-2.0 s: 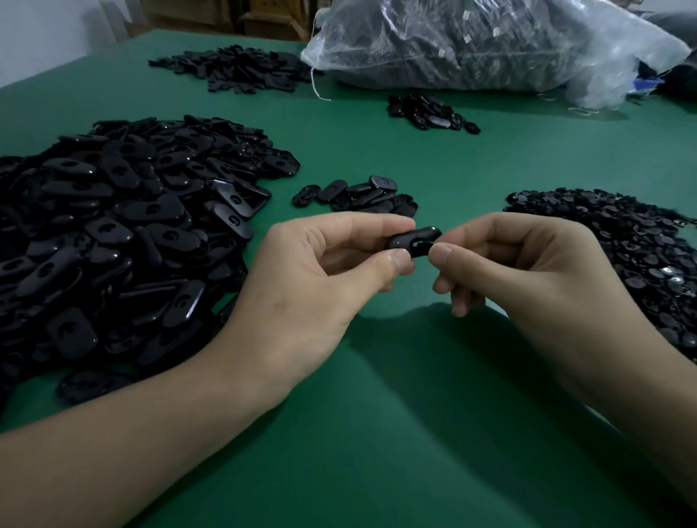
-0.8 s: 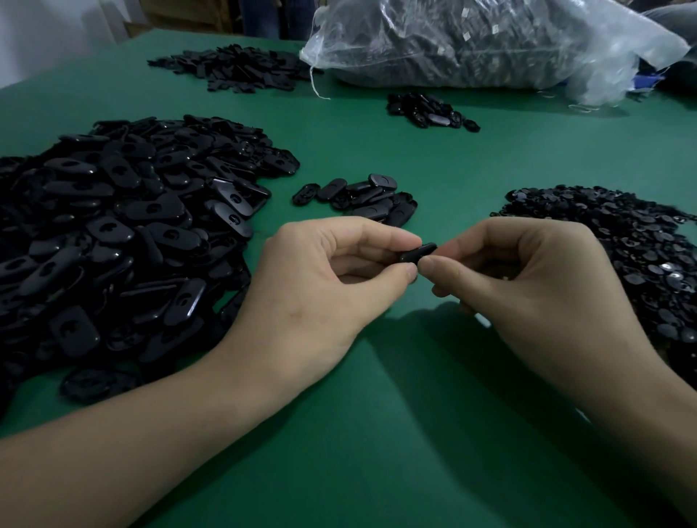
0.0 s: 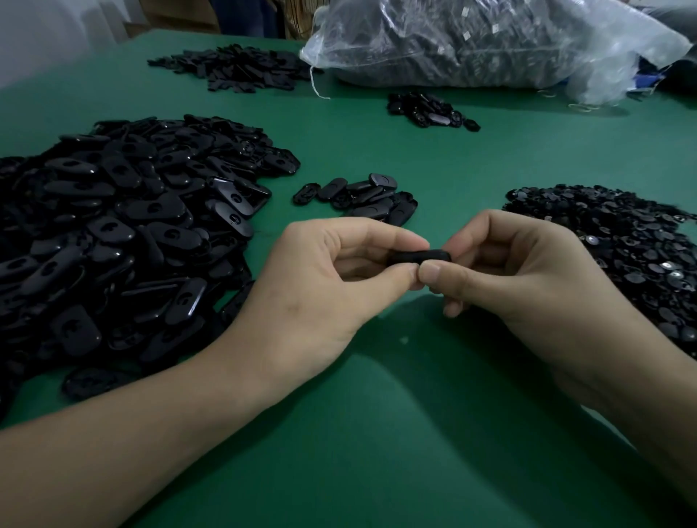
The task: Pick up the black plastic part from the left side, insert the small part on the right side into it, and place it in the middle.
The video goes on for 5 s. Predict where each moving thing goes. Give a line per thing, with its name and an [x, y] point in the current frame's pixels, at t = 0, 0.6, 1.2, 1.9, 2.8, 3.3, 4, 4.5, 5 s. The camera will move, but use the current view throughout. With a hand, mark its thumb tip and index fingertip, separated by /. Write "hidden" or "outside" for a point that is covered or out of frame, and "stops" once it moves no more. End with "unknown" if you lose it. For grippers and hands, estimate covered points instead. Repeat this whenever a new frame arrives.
black oblong plastic part: [418, 257] [419, 249] [420, 252] [417, 251] [416, 254] [424, 261] [418, 255] [406, 239] [382, 206]
left hand: [417, 275]/[426, 250] [411, 267]/[410, 250] [410, 268]/[411, 252] [408, 264]/[429, 230] [405, 265]/[427, 237] unknown
right hand: [430, 280]/[444, 265] [424, 279]/[425, 255] [430, 278]/[426, 248] [430, 278]/[431, 253] [427, 281]/[425, 256] [435, 289]/[428, 264] [422, 281]/[434, 267] [432, 246]/[422, 256] [420, 262]/[416, 246]

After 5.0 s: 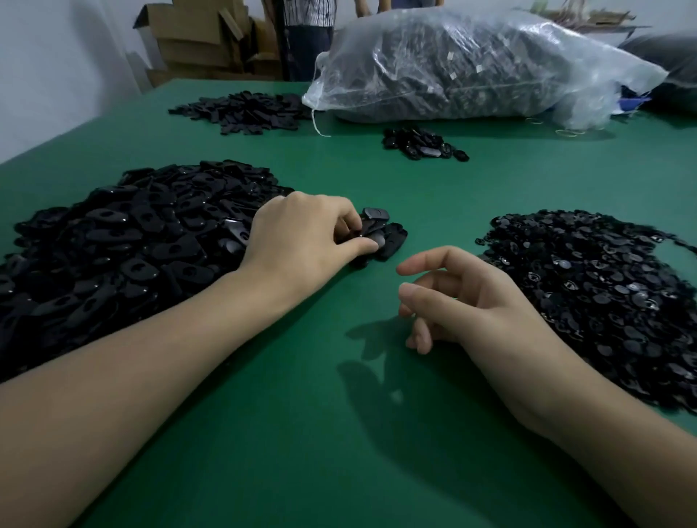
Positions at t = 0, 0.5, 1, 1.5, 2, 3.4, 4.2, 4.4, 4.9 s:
black oblong plastic part: hidden hidden [285, 206] [332, 191] [373, 285] [376, 288] [383, 287] [385, 288] [376, 286]
small round black insert: hidden hidden hidden hidden hidden hidden [403, 293] [401, 293] [381, 297]
left hand: [385, 234]/[361, 227] [299, 210]/[300, 200] [303, 211]/[288, 188] [349, 211]/[349, 175] [377, 302]/[407, 255] [375, 300]/[391, 264] [380, 305]/[395, 296] [380, 305]/[396, 295] [387, 309]/[395, 292]
right hand: [402, 291]/[399, 277] [397, 298]/[396, 287] [397, 298]/[396, 287] [401, 294]/[402, 291] [480, 239]/[486, 242] [399, 280]/[408, 277] [392, 313]/[398, 284] [392, 315]/[401, 295] [386, 314]/[389, 301]

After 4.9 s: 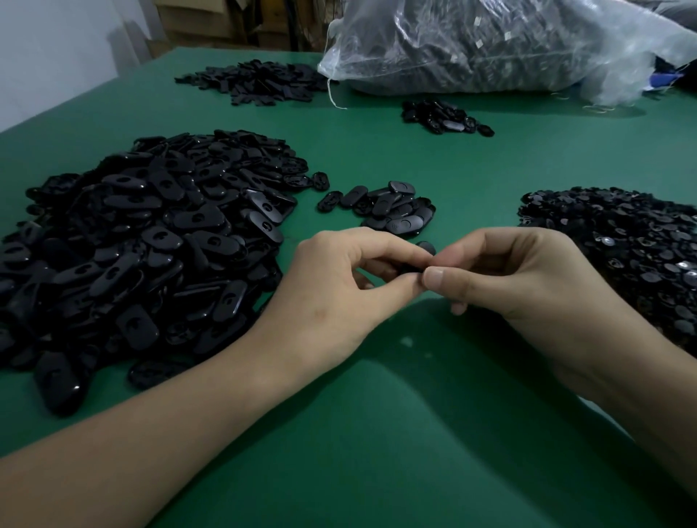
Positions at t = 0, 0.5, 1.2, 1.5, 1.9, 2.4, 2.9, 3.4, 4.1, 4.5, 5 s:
black oblong plastic part: [417, 257] [409, 248] [411, 258] [418, 256] [422, 246] [424, 249] [424, 254] [425, 254] [402, 238] [421, 241] [421, 249]
small round black insert: [426, 268] [425, 259] [424, 266] [434, 256] [434, 250] [432, 256] [428, 259] [425, 260] hidden hidden hidden
left hand: [426, 282]/[435, 265] [415, 269]/[422, 264] [415, 274]/[422, 267] [413, 274]/[426, 235] [415, 273]/[422, 234] [419, 272]/[432, 233] [421, 278]/[434, 240] [417, 275]/[428, 248] [397, 249]/[402, 235] [413, 255]/[419, 233] [414, 261]/[426, 240]
right hand: [434, 285]/[431, 274] [428, 265]/[432, 271] [429, 269]/[432, 280] [439, 254]/[438, 266] [441, 252]/[440, 264] [437, 255]/[443, 265] [436, 264]/[442, 272] [440, 259]/[446, 269] [417, 293]/[417, 258] [436, 255]/[439, 239] [426, 269]/[425, 264]

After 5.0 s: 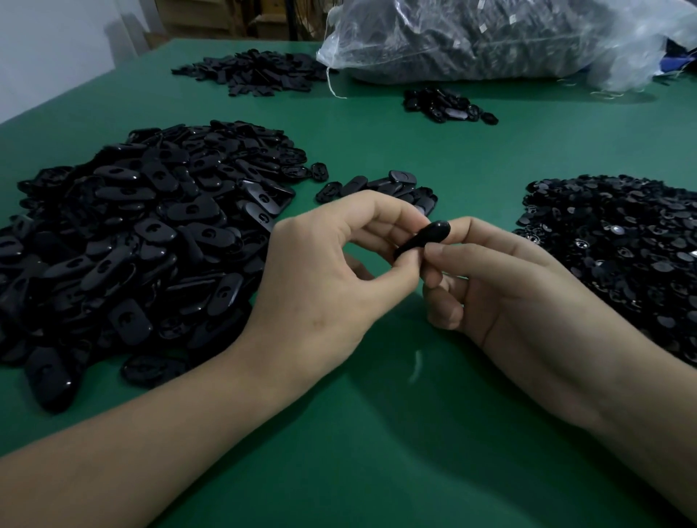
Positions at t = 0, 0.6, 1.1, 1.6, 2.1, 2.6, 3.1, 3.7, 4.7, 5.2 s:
black oblong plastic part: [423, 238] [435, 237] [432, 242] [428, 245] [436, 252] [433, 229] [438, 232] [432, 241] [432, 246] [429, 241]
left hand: [415, 251]/[428, 229] [416, 240]/[432, 222] [414, 232]/[433, 224] [414, 238]/[427, 227] [415, 237]/[431, 231] [424, 242]/[430, 219] [433, 247]/[438, 223] [422, 254]/[435, 231] [416, 258]/[427, 244] [429, 263]/[431, 239]
right hand: [428, 259]/[426, 254] [441, 259]/[438, 249] [445, 260]/[420, 242] [440, 264]/[410, 243] [449, 270]/[437, 252] [445, 260]/[433, 243] [440, 262]/[443, 254] [436, 264]/[437, 252] [442, 274]/[448, 254] [438, 236]/[451, 262]

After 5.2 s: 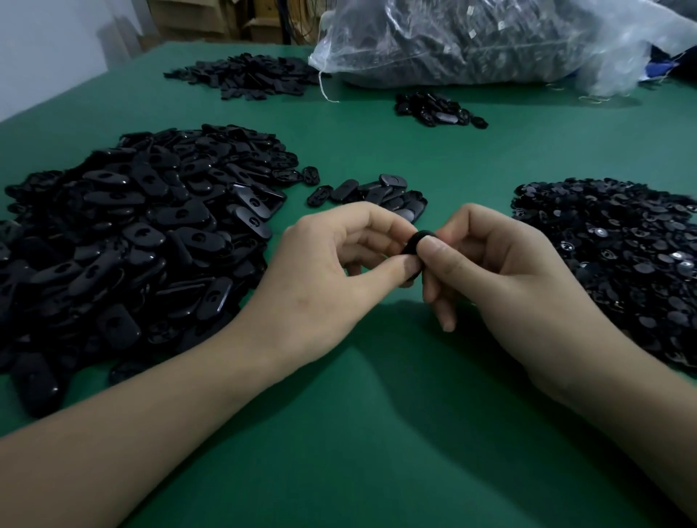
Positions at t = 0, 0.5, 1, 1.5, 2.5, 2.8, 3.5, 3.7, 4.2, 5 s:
black oblong plastic part: [417, 244] [394, 212] [392, 205] stops
black oblong plastic part: hidden hidden hidden [313, 171] [402, 253] [410, 243] [415, 256] stops
left hand: [416, 266]/[418, 242] [392, 227]/[402, 195] [336, 145]/[346, 142] [335, 178]/[322, 161] [393, 220]/[393, 231] [391, 215]/[410, 222] [409, 269]/[416, 237] [413, 271]/[417, 238] [414, 274]/[419, 243] [411, 276]/[420, 243]
right hand: [424, 239]/[438, 265] [434, 234]/[424, 231] [429, 243]/[429, 233] [427, 247]/[424, 248] [422, 246]/[429, 260] [432, 250]/[429, 251] [498, 215]/[499, 195] [499, 235]/[510, 222] [507, 238]/[510, 236] [493, 236]/[494, 239]

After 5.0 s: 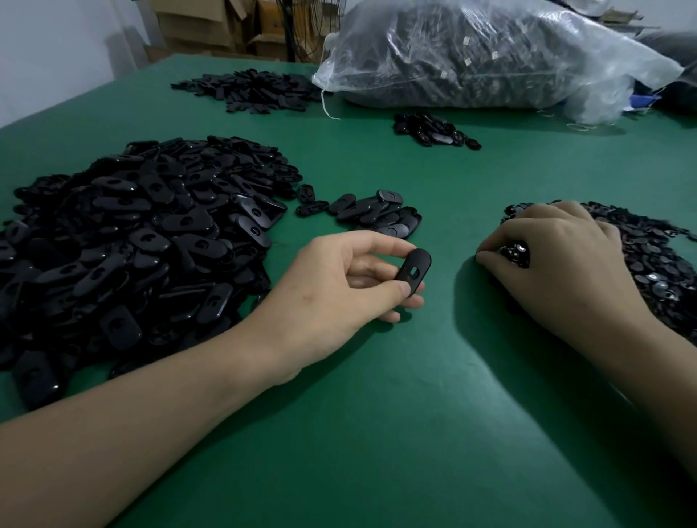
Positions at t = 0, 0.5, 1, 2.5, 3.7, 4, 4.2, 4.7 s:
black oblong plastic part: [412, 271] [410, 253] [410, 252] [417, 255] [412, 260] stops
small round black insert: [477, 256] [414, 259] [424, 250] hidden hidden hidden hidden hidden
left hand: [404, 288]/[413, 257] [400, 276]/[413, 240] [403, 276]/[412, 241] [405, 278]/[413, 253] [398, 268]/[410, 256] [398, 264]/[405, 256] [399, 258]/[403, 255] [396, 268]/[407, 258]
right hand: [483, 253]/[483, 255] [433, 259]/[415, 282] [436, 254]/[424, 263] [426, 261]/[427, 253] [428, 282]/[425, 247] [431, 288]/[431, 249] [433, 288]/[441, 253] [434, 288]/[430, 252]

